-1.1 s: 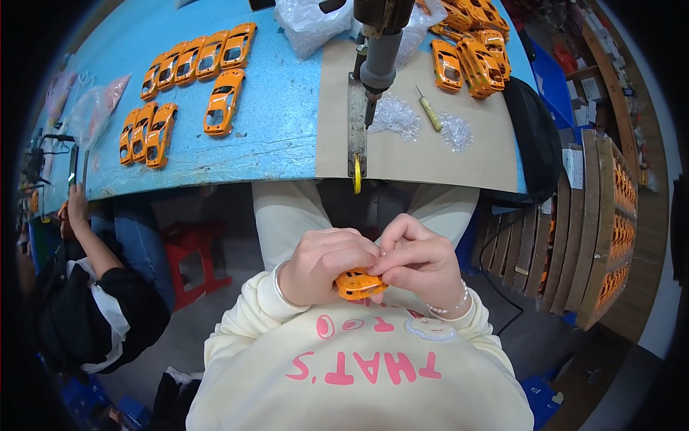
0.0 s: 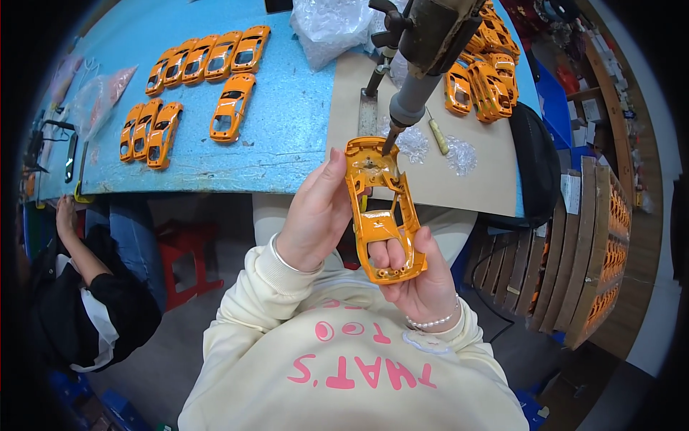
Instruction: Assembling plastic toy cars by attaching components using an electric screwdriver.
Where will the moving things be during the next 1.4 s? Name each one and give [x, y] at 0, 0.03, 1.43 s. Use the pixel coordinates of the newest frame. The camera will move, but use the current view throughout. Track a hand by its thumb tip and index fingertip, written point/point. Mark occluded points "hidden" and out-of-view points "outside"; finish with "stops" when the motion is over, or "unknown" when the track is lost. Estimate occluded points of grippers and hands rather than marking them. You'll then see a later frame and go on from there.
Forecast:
orange toy car body shell: [382, 210] [383, 211] [357, 238]
left hand: [332, 148]/[375, 146] [333, 148]/[375, 147] [327, 198]/[369, 198]
right hand: [432, 221]/[400, 264] [431, 222]/[400, 266] [426, 168]/[430, 169]

